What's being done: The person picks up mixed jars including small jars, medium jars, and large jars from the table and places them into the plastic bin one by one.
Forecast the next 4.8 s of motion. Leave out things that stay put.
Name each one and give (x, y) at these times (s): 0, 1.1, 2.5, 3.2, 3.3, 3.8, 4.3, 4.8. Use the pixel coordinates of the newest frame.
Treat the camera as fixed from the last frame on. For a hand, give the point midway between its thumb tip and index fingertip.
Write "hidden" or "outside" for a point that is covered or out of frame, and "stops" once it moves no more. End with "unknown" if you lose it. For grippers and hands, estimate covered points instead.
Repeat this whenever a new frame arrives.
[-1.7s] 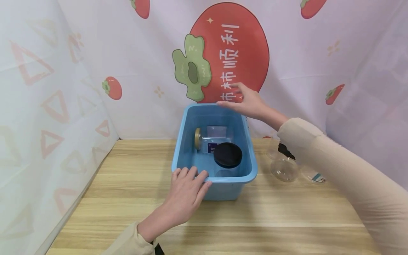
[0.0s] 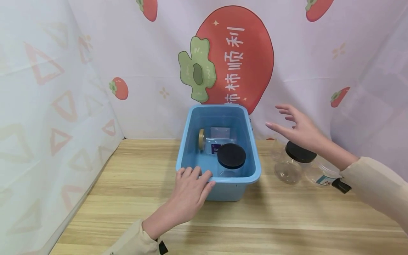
right hand: (273, 115) (301, 129) (328, 146) (333, 155) (333, 156) stops

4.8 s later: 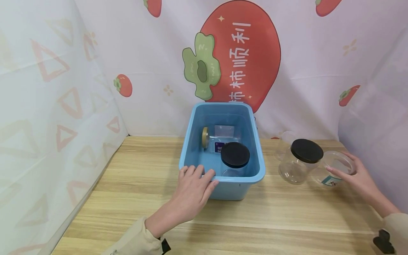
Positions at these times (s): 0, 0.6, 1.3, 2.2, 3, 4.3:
small clear jar with teal and white label: (331, 169) (334, 169) (338, 170) (344, 166) (347, 158) (342, 144)
right hand: (340, 159) (341, 159) (340, 158) (347, 151) (346, 143) (337, 128)

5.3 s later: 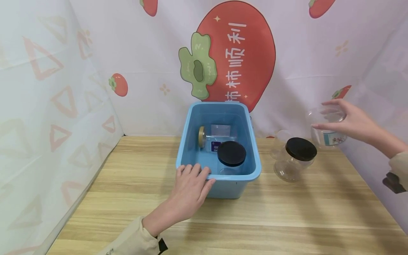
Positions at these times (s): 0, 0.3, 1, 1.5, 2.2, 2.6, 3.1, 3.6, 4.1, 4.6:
small clear jar with teal and white label: (328, 126) (319, 125) (306, 122) (298, 119) (286, 118) (277, 118) (270, 118) (264, 116) (259, 115) (255, 114)
right hand: (321, 113) (312, 112) (297, 109) (289, 107) (275, 106) (267, 108) (259, 108) (252, 107) (248, 106) (243, 104)

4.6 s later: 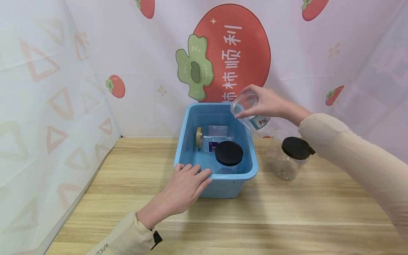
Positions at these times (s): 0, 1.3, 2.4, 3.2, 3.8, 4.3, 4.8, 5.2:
small clear jar with teal and white label: (251, 113) (231, 117) (203, 164) stops
right hand: (240, 104) (221, 110) (216, 111) (235, 109) (246, 114) (256, 118) (265, 123) (273, 128)

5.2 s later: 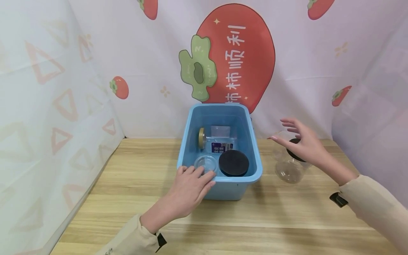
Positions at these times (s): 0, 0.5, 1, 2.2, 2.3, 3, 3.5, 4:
right hand: (278, 129) (286, 135) (295, 141) (302, 146) stops

